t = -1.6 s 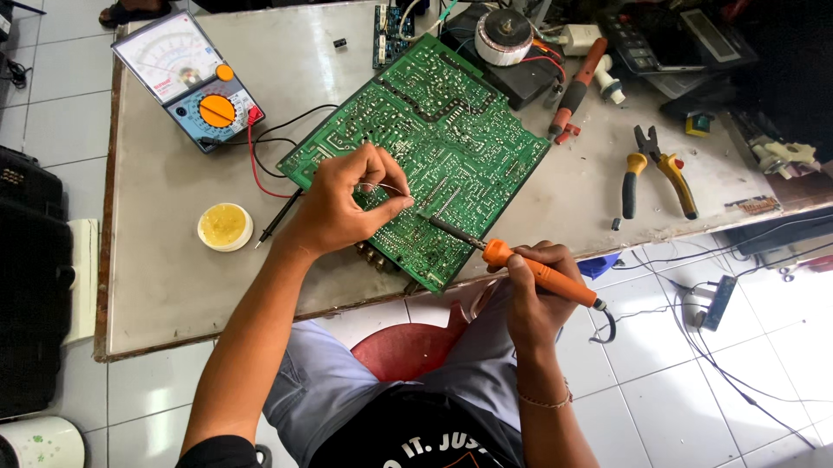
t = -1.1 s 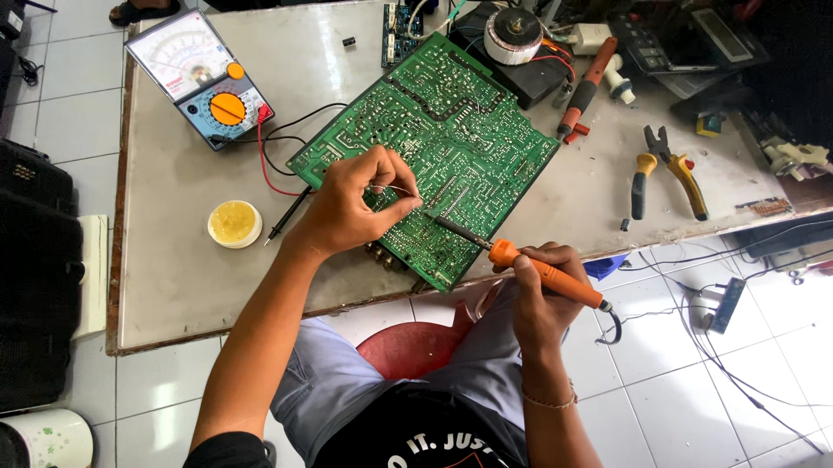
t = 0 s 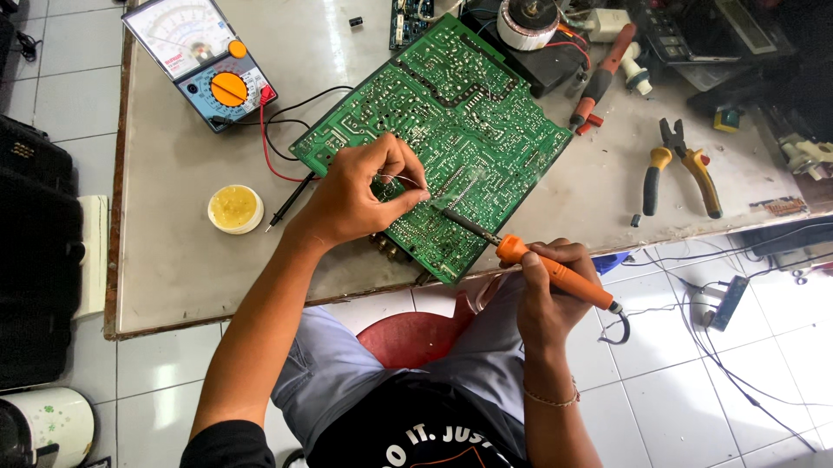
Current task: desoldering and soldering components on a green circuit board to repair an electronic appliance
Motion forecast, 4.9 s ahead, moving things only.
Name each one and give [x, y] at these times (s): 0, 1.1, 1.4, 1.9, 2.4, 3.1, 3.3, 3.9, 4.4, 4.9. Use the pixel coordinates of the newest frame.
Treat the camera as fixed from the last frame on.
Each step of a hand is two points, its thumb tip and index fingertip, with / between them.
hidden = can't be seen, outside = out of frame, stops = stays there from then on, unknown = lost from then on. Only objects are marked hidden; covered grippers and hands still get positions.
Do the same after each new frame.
orange soldering iron: [517, 252] [520, 250] [509, 252] [511, 254] [507, 256] [506, 257] [505, 257] [508, 258] [516, 256] [547, 255]
thin silver solder wire: [397, 177] [388, 168] [393, 175] [394, 178] [388, 175] [389, 179] [390, 181] [390, 181] [389, 176] [381, 184]
left hand: [422, 189]/[385, 185] [418, 182]/[375, 179] [419, 187]/[379, 183] [417, 191]/[382, 187] [412, 192]/[373, 185] [412, 195]/[377, 187] [414, 196]/[377, 189] [416, 197]/[378, 189] [417, 195]/[376, 186] [415, 196]/[373, 198]
right hand: [533, 255]/[542, 256] [534, 256]/[543, 257] [523, 258]/[533, 255] [526, 258]/[536, 255] [521, 262]/[530, 260] [522, 263]/[530, 260] [521, 263]/[529, 260] [523, 263]/[531, 261] [531, 262]/[541, 262] [561, 262]/[572, 261]

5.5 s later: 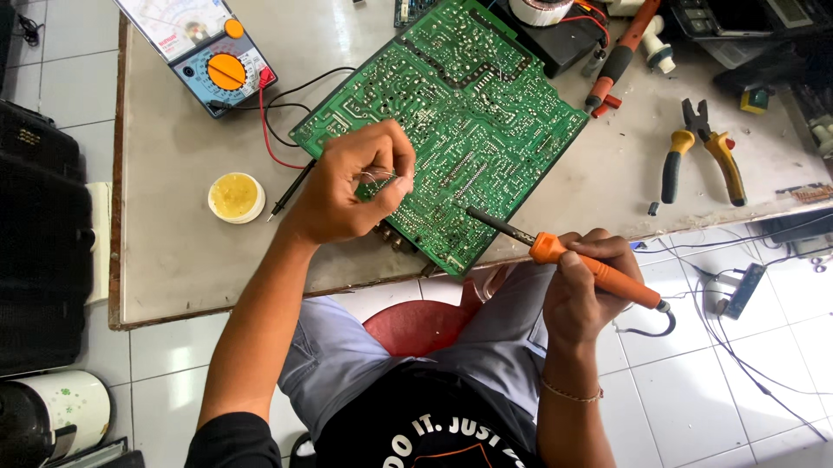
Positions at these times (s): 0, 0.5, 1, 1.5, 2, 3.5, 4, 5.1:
orange soldering iron: [552, 250] [536, 251] [532, 251] [531, 252] [530, 253] [537, 256] [542, 257] [534, 259]
thin silver solder wire: [379, 174] [399, 189] [403, 186] [404, 188] [406, 190] [413, 200] [417, 200] [412, 183]
left hand: [410, 181]/[369, 197] [427, 193]/[381, 204] [426, 191]/[385, 200] [427, 190]/[389, 201] [427, 194]/[389, 203] [433, 200]/[406, 209] [434, 200]/[410, 207] [431, 184]/[397, 195]
right hand: [567, 256]/[579, 256] [549, 260]/[563, 256] [541, 259]/[554, 255] [542, 260]/[553, 256] [540, 260]/[550, 256] [549, 261]/[564, 260] [551, 263]/[566, 262] [544, 266]/[556, 267]

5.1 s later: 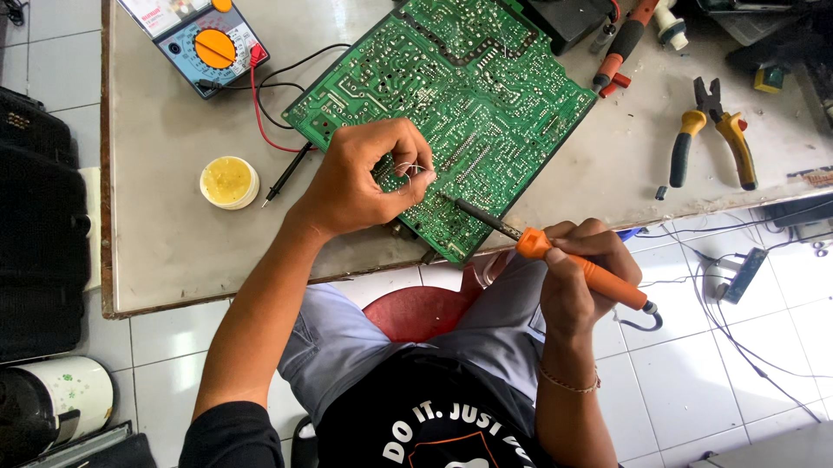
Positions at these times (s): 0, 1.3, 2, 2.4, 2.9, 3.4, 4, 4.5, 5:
orange soldering iron: [538, 246] [538, 249] [542, 243] [539, 243] [538, 248] [670, 253] [581, 235] [534, 226] [535, 235]
thin silver solder wire: [410, 166] [410, 168] [410, 168] [410, 168] [409, 169] [384, 147] [394, 158] stops
left hand: [431, 168]/[394, 180] [429, 167]/[397, 179] [430, 167]/[398, 180] [429, 167]/[397, 180] [428, 166]/[397, 181] [411, 145]/[382, 156] [420, 159]/[394, 164] [420, 160]/[397, 177] [422, 161]/[396, 176]
right hand: [547, 253]/[559, 254] [548, 258]/[559, 256] [557, 251]/[567, 250] [555, 251]/[566, 251] [550, 259]/[562, 258] [682, 248]/[685, 266] [601, 243]/[610, 242] [560, 239]/[562, 232] [585, 248]/[567, 237]

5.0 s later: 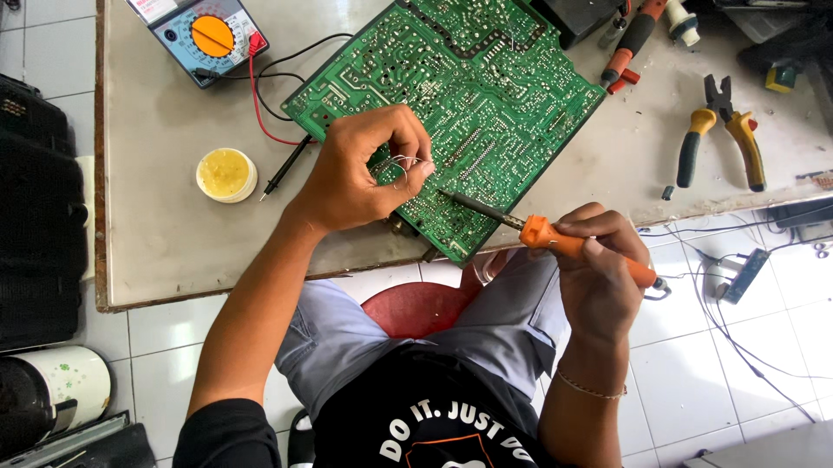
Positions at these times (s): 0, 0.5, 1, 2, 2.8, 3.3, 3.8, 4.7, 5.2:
orange soldering iron: [541, 234] [548, 238] [544, 236] [543, 235] [557, 239] stops
thin silver solder wire: [401, 159] [400, 160] [415, 177] [412, 178] [414, 172] [418, 180] [396, 163] [418, 183] [373, 137]
left hand: [429, 157]/[402, 172] [427, 158]/[403, 173] [435, 179]/[430, 183] [432, 176]/[428, 184] [436, 179]/[435, 184] [440, 186]/[438, 190] [433, 168]/[425, 176] [439, 186]/[435, 188] [413, 141]/[394, 143]
right hand: [593, 248]/[574, 237] [613, 249]/[581, 245] [621, 248]/[575, 244] [623, 244]/[574, 240] [578, 251]/[589, 243] [572, 249]/[583, 242] [579, 262]/[587, 248] [572, 254]/[579, 244] [578, 248]/[580, 243]

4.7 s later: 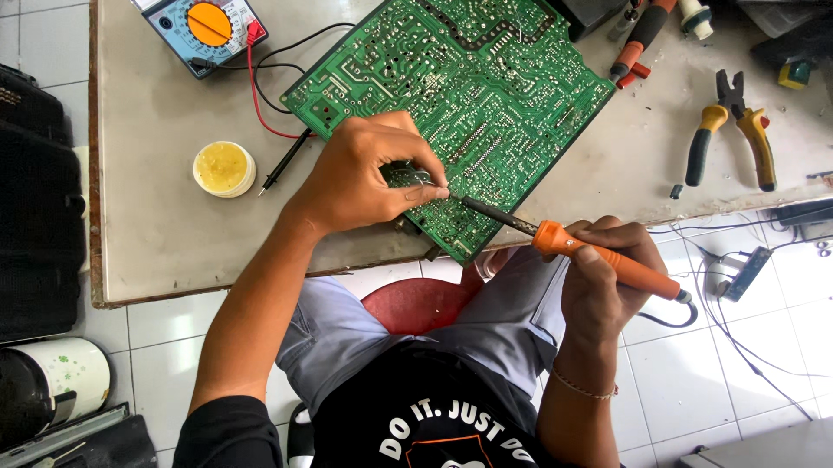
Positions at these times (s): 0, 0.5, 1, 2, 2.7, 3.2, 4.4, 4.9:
orange soldering iron: [557, 239] [560, 236] [563, 242] [552, 243] [548, 207] [542, 202] [494, 203] [482, 208]
thin silver solder wire: [422, 179] [376, 132] [324, 69] [337, 111] [321, 86] [302, 78] [303, 89] [327, 118]
left hand: [443, 183]/[439, 185] [418, 136]/[398, 138] [368, 74]/[363, 78] [371, 107]/[368, 115] [345, 75]/[344, 69] [331, 77]/[324, 65] [320, 88]/[334, 100] [351, 139]/[341, 115]
right hand: [579, 254]/[586, 244] [586, 248]/[587, 243] [590, 256]/[592, 247] [576, 257]/[581, 251] [568, 233]/[577, 221] [558, 239]/[570, 216] [508, 216]/[522, 209] [498, 221]/[510, 212]

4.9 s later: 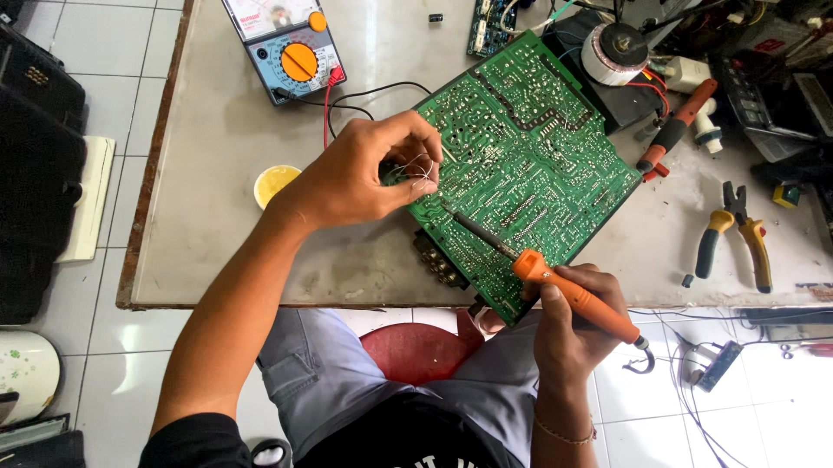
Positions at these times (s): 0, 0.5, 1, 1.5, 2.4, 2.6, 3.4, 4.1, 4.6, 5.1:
thin silver solder wire: [419, 165] [425, 168] [426, 170] [427, 172] [424, 173] [425, 173] [409, 142] stops
left hand: [434, 187]/[435, 165] [443, 193]/[437, 165] [443, 194]/[436, 167] [442, 197]/[436, 171] [436, 193]/[433, 172] [439, 193]/[433, 173] [430, 155]/[419, 140] stops

